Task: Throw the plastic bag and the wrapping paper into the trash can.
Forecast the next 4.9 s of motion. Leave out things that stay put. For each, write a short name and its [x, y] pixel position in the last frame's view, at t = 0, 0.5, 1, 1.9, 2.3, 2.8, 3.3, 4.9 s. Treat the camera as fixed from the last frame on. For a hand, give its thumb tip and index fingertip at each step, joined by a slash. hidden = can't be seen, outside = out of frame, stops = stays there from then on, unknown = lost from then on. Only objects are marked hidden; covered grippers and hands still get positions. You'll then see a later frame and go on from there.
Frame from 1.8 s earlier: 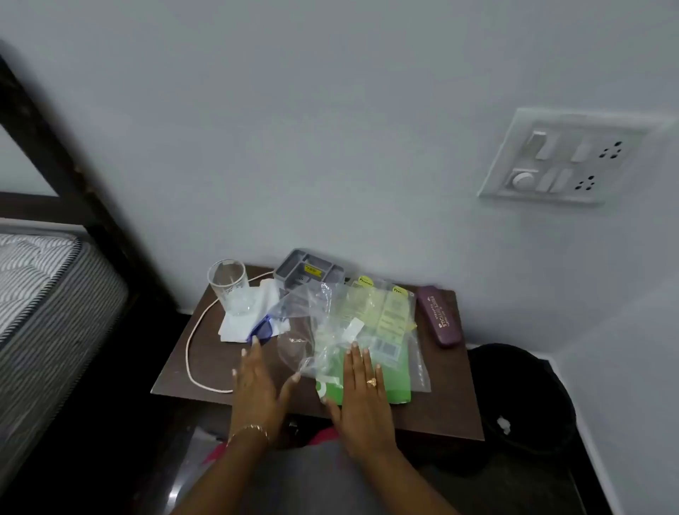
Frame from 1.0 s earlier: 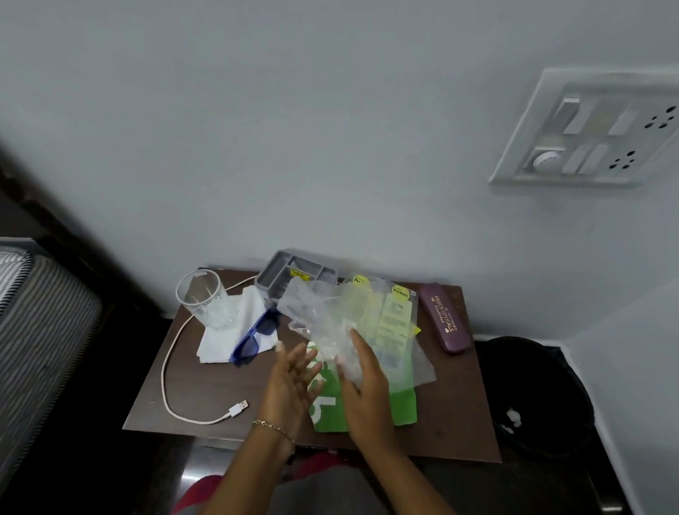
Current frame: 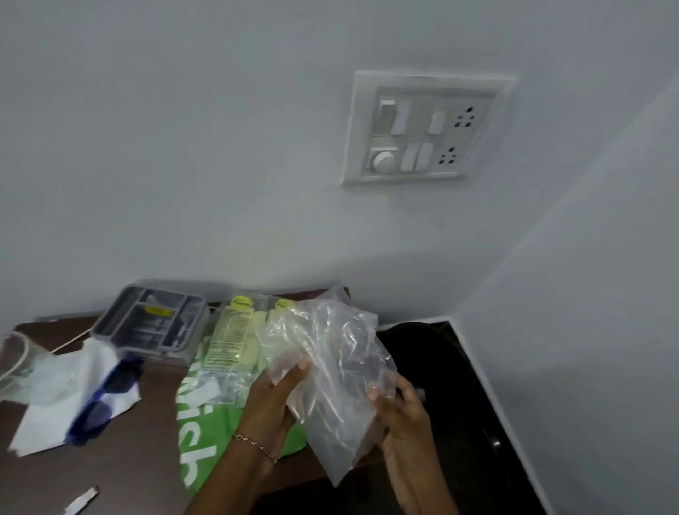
clear plastic bag: [331, 377] [441, 358] [422, 368] [415, 374] [415, 374] hidden hidden hidden
clear packet with yellow-green labels: [236, 345] [236, 345] [236, 345] [254, 352] [279, 346] [439, 345] [422, 366] hidden
green paper bag with white lettering: [217, 425] [217, 425] [217, 425] [217, 425] [217, 425] [217, 425] [217, 425] [421, 338]
left hand: [316, 364]/[312, 348] [379, 370]/[362, 335] [244, 389]/[250, 371] [228, 380]/[223, 382] [242, 365]/[229, 355] [407, 356]/[394, 330] [362, 386]/[370, 365] [356, 366]/[354, 345]
right hand: [362, 393]/[375, 372] [454, 377]/[458, 381] [435, 413]/[425, 416] [294, 363]/[293, 365] [320, 360]/[318, 356] [476, 355]/[478, 339] [418, 390]/[423, 373] [455, 373]/[470, 359]

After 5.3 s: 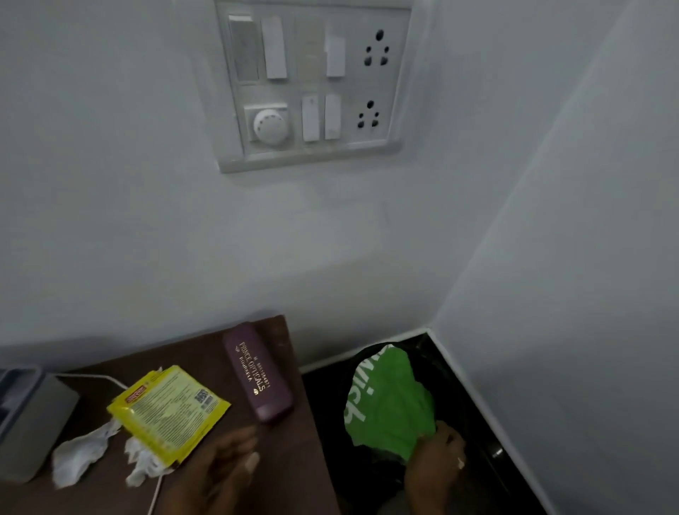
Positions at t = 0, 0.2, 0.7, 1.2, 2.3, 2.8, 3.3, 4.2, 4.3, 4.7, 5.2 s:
yellow sachet wrapper: [170, 413] [170, 413] [170, 413] [183, 408] [408, 365] [441, 412] [444, 405] stops
small crumpled tissue scrap: [143, 462] [143, 462] [143, 462] [143, 462] [143, 462] [143, 462] [143, 462] [82, 514] [69, 502] [56, 495] [133, 476]
long twisted tissue scrap: [83, 452] [83, 452] [83, 452] [83, 452] [83, 452] [83, 452] [83, 452] [83, 452] [83, 452] [128, 412] [128, 473]

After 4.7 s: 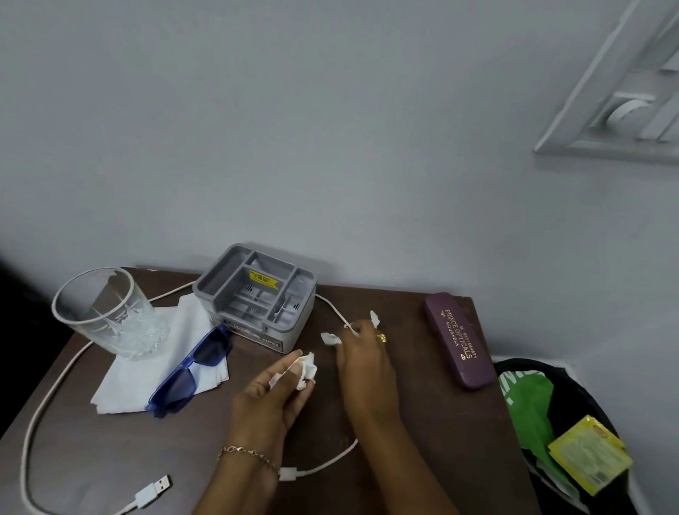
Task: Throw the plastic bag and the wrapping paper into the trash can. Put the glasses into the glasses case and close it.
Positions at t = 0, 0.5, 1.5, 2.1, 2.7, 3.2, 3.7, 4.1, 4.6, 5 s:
small crumpled tissue scrap: [299, 372] [348, 382] [557, 408] [547, 416] stops
long twisted tissue scrap: [348, 331] [361, 379] [573, 416] [551, 416] stops
blue sunglasses: [191, 371] [191, 371] [191, 371] [191, 371] [191, 371] [179, 384] [244, 403] [201, 434] [213, 431] [213, 431]
left hand: [302, 366]/[307, 351] [344, 373]/[358, 361] [586, 429]/[581, 400] [557, 434]/[578, 411] [249, 361]/[248, 340] [156, 410]/[153, 399] [202, 412]/[213, 402] [157, 418]/[165, 412] [287, 352]/[296, 345] [447, 305]/[435, 283]
right hand: [339, 342]/[336, 336] [360, 389]/[371, 376] [622, 434]/[626, 413] [596, 456]/[592, 444] [313, 365]/[313, 344] [209, 362]/[199, 363] [266, 385]/[255, 386] [229, 410]/[213, 421] [360, 373]/[358, 364] [468, 398]/[504, 375]

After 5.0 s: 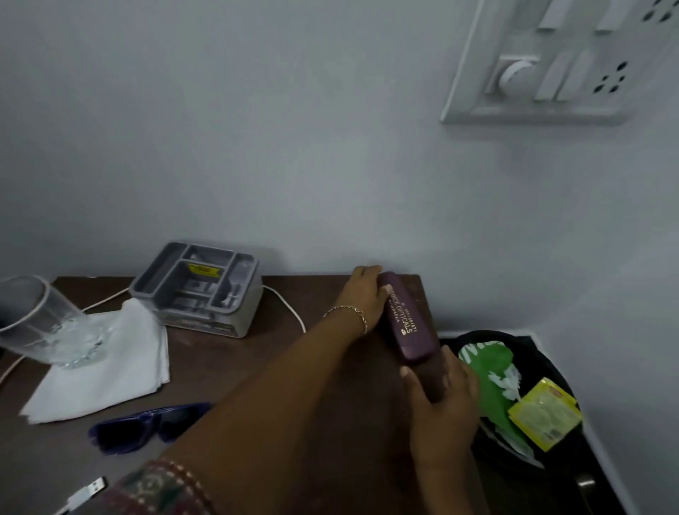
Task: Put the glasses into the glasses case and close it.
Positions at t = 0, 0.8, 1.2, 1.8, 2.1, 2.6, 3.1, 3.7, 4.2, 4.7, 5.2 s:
blue sunglasses: [151, 427] [151, 427] [151, 427] [151, 427] [151, 427] [151, 427] [151, 427] [151, 427] [151, 427] [150, 427] [307, 382]
maroon glasses case: [406, 316] [355, 386] [339, 435] [333, 421] [331, 418] [338, 416] [346, 415] [341, 400] stops
left hand: [386, 283]/[377, 263] [321, 416]/[309, 357] [310, 473]/[283, 426] [306, 457]/[300, 387] [310, 454]/[299, 386] [304, 461]/[296, 386] [308, 453]/[295, 391] [315, 441]/[291, 371] [254, 428]/[244, 377] [107, 433]/[110, 419] [253, 391]/[252, 387]
right hand: [405, 370]/[439, 344] [416, 412]/[397, 380] [370, 481]/[372, 403] [349, 446]/[352, 416] [349, 433]/[347, 428] [371, 453]/[375, 402] [399, 418]/[399, 411] [394, 405]/[393, 373] [376, 397]/[378, 375] [199, 409]/[203, 390] [358, 359]/[355, 347]

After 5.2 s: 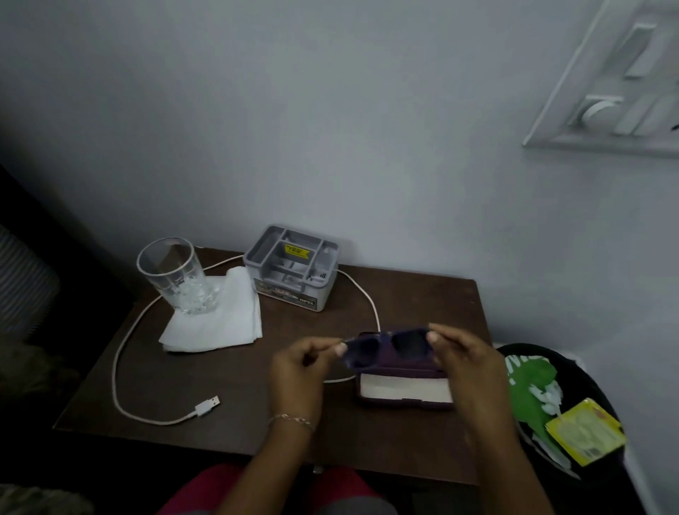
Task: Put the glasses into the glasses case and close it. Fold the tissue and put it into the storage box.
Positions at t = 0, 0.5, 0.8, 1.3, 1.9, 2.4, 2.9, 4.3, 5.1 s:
blue sunglasses: [386, 347] [408, 390] [406, 393] [411, 383] hidden hidden hidden hidden hidden
maroon glasses case: [406, 380] [406, 380] [406, 380] [412, 379] [414, 385] [428, 373] [436, 291] [424, 285] [424, 285]
grey compartment storage box: [292, 267] [292, 267] [292, 267] [292, 267] [292, 267] [292, 267] [292, 267] [292, 265] [332, 326]
left hand: [341, 348]/[343, 343] [373, 375]/[375, 381] [370, 375]/[370, 374] [359, 371]/[366, 348] [373, 370]/[372, 354] [388, 364]/[385, 342] [411, 297]/[399, 271] [249, 256]/[251, 254] [291, 343]/[292, 326]
right hand: [430, 336]/[427, 326] [449, 385]/[445, 380] [446, 381]/[446, 394] [453, 387]/[458, 364] [455, 386]/[450, 373] [479, 394]/[463, 358] [456, 306]/[463, 278] [331, 267]/[328, 269] [374, 334]/[363, 327]

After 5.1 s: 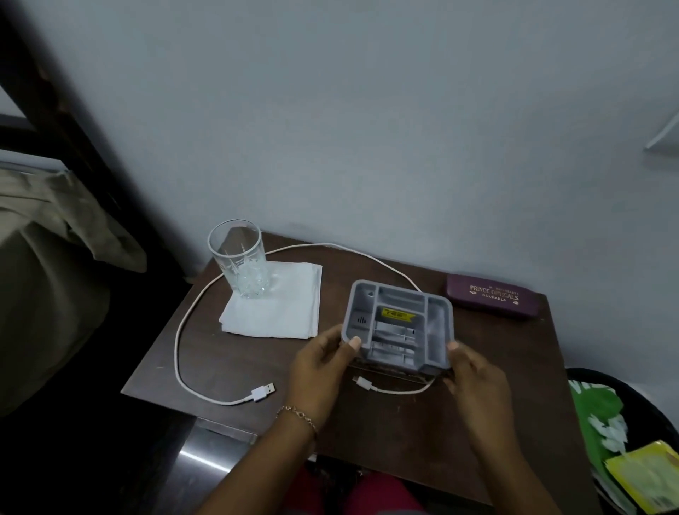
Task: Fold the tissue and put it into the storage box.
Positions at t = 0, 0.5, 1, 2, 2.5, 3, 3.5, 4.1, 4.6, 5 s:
clear drinking glass: [241, 258] [241, 258] [248, 253] [263, 248] stops
stack of white tissues: [275, 303] [275, 303] [278, 307] [263, 346] [248, 341] [244, 356] stops
white tissue sheet: hidden hidden hidden hidden hidden [270, 344] [273, 344] [324, 312] [384, 334] [406, 321]
left hand: [357, 343]/[356, 324] [259, 287]/[215, 258] [272, 278]/[242, 246] [277, 365]/[275, 335] [273, 372]/[274, 338] [269, 349]/[258, 304] [262, 313]/[261, 325] [304, 271]/[330, 273] [334, 324]/[340, 292] [352, 301]/[339, 247]
right hand: [445, 345]/[431, 334] [276, 344]/[276, 324] [285, 352]/[284, 333] [310, 314]/[319, 289] [310, 312]/[308, 305] [321, 341]/[306, 342] [309, 366]/[309, 331] [370, 289]/[321, 289] [422, 324]/[400, 319] [454, 316]/[425, 314]

